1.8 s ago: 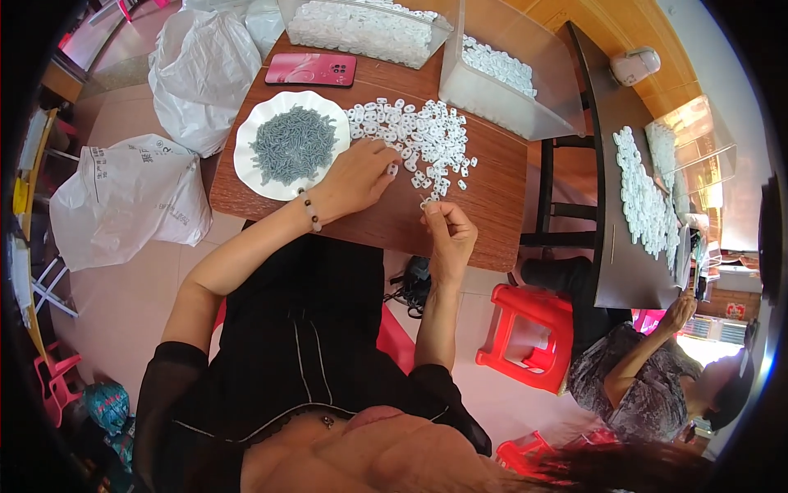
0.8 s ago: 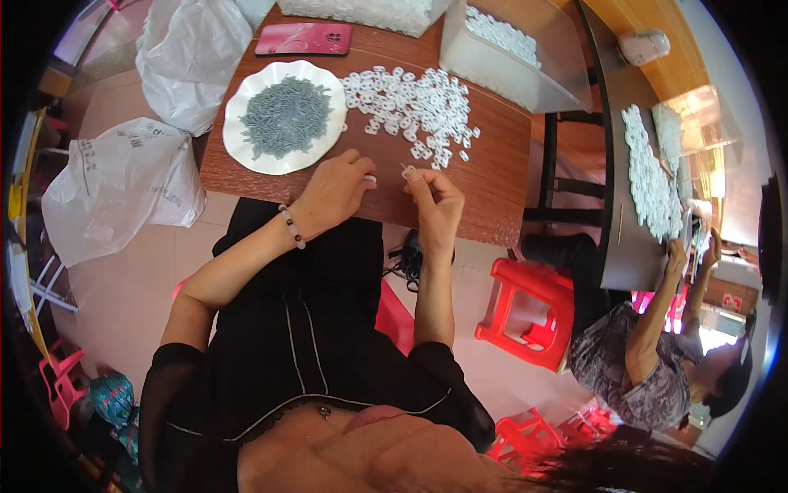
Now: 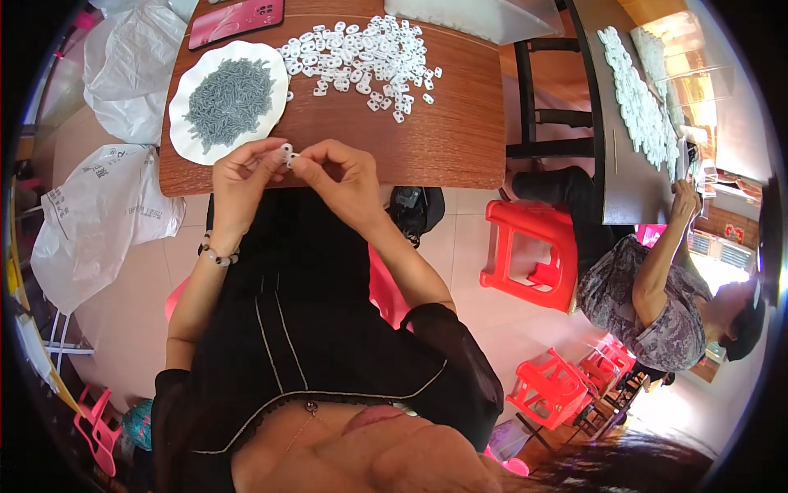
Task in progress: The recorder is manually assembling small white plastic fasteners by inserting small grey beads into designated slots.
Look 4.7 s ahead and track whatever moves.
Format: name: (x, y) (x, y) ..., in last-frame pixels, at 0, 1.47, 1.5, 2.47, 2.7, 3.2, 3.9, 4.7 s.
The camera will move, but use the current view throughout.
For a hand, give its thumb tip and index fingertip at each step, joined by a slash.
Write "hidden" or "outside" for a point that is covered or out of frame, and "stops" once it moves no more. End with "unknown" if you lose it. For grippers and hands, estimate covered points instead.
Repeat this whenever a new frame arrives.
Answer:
white plastic fastener shell: (286, 150) (295, 158) (295, 158) (303, 168) (305, 170) (303, 179) (302, 185) (306, 190)
white plastic fastener insert: (292, 160) (310, 165) (310, 165) (305, 176) (309, 178) (305, 183) (303, 191) (308, 193)
left hand: (280, 153)/(285, 141) (283, 156)/(296, 150) (283, 156)/(296, 150) (290, 168)/(301, 161) (289, 168)/(302, 167) (291, 174)/(304, 181) (294, 181)/(305, 185) (295, 192)/(307, 195)
right hand: (300, 163)/(299, 163) (314, 163)/(315, 170) (314, 163)/(315, 170) (304, 177)/(295, 149) (307, 184)/(293, 154) (303, 194)/(292, 164) (294, 207)/(281, 163) (299, 208)/(285, 175)

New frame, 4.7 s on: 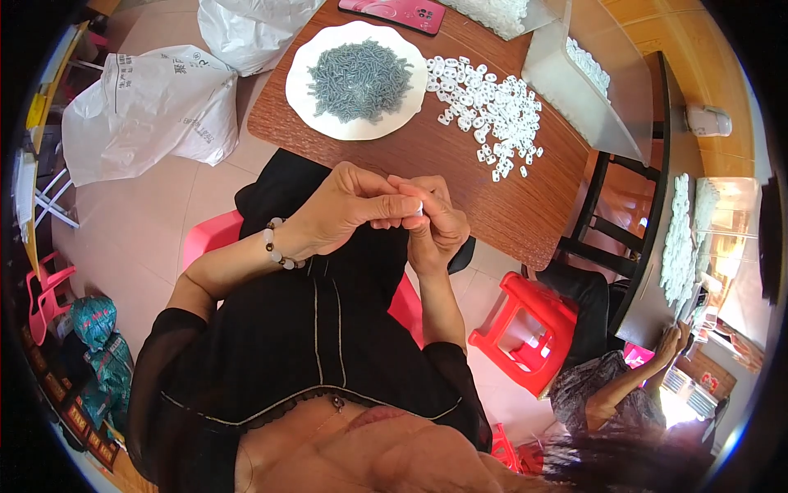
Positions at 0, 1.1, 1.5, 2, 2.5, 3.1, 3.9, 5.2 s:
white plastic fastener shell: (419, 207) (439, 178) (524, 177) (578, 144) hidden hidden hidden hidden
white plastic fastener insert: (419, 211) (440, 182) (523, 179) (578, 147) hidden hidden hidden hidden
white plastic fastener insert: hidden hidden hidden hidden hidden (462, 123) (446, 141) (431, 165)
left hand: (411, 205)/(415, 212) (428, 172)/(435, 184) (430, 162)/(424, 177) (428, 175)/(421, 183) (424, 180)/(417, 187) (424, 185)/(421, 187) (439, 157)/(444, 137) (419, 166)/(419, 163)
right hand: (406, 221)/(401, 182) (442, 191)/(430, 154) (520, 186)/(525, 156) (575, 144)/(585, 130) (560, 115)/(560, 113) (466, 132)/(471, 121) (456, 145)/(456, 140) (433, 171)/(437, 167)

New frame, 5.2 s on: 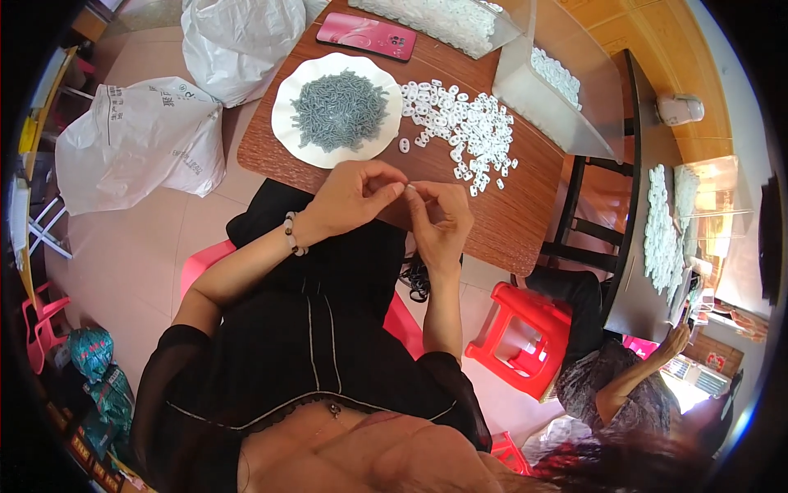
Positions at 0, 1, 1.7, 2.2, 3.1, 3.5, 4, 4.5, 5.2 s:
white plastic fastener insert: (410, 186) (403, 174) (393, 164) (389, 184) (396, 195) (403, 184) (402, 188) stops
pinch of small grey springs: hidden (324, 110) (352, 119) (393, 174) (397, 185) (395, 180) (394, 186) stops
left hand: (398, 188)/(399, 185) (331, 109)/(328, 103) (353, 113)/(354, 116) (392, 173)/(389, 173) (394, 183)/(396, 177) (386, 180)/(389, 180) (388, 186)/(390, 187) stops
right hand: (412, 192)/(416, 188) (407, 179)/(411, 173) (394, 170)/(398, 166) (393, 184)/(394, 178) (400, 190)/(399, 186) (408, 187)/(404, 185) (406, 191)/(405, 195) (407, 192)/(405, 196) (399, 193)/(399, 195)

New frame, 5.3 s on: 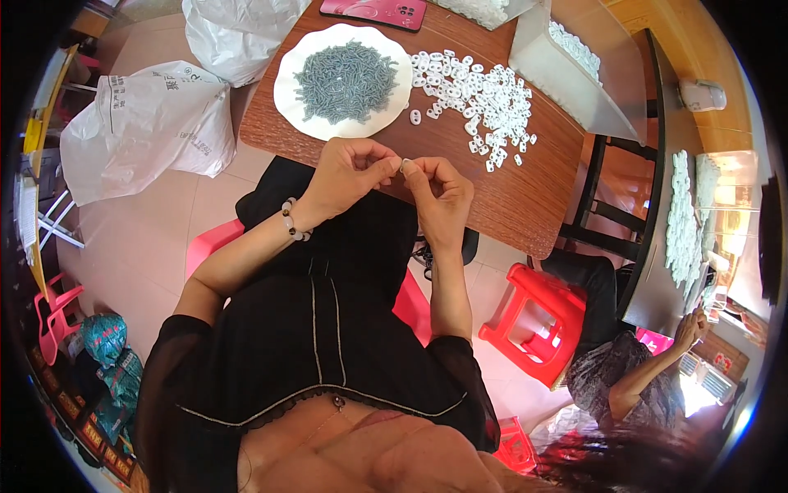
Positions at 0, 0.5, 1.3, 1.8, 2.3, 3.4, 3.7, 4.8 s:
white plastic fastener insert: (406, 164) (411, 161) (409, 162) (466, 162) (459, 166) (460, 164) (447, 166) (443, 168)
white plastic fastener shell: hidden hidden hidden hidden hidden (439, 139) (434, 148) (429, 152)
pinch of small grey springs: (401, 163) (403, 156) (402, 162) (460, 156) hidden (455, 158) (440, 161) (438, 163)
left hand: (396, 162)/(398, 164) (390, 147)/(397, 154) (399, 159)/(401, 160) (457, 89)/(468, 74) (472, 93)/(469, 81) (431, 136)/(438, 140) (425, 146)/(433, 151) (421, 147)/(429, 154)
right hand: (409, 166)/(410, 169) (416, 162)/(413, 167) (414, 164)/(411, 168) (472, 164)/(467, 167) (465, 168)/(462, 168) (467, 167)/(461, 166) (453, 168)/(449, 169) (446, 169)/(446, 174)

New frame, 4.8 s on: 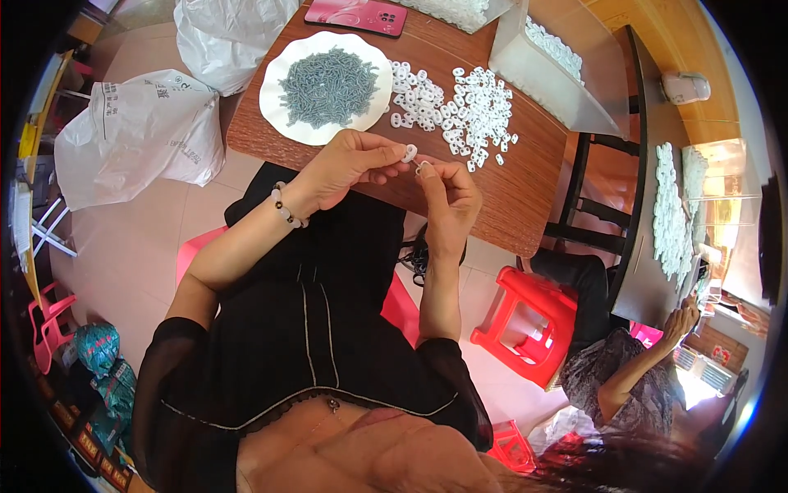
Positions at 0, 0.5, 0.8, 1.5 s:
right hand: (426, 168)/(426, 173) (426, 168)/(425, 173) (426, 169)/(425, 174) (412, 176)/(416, 172)

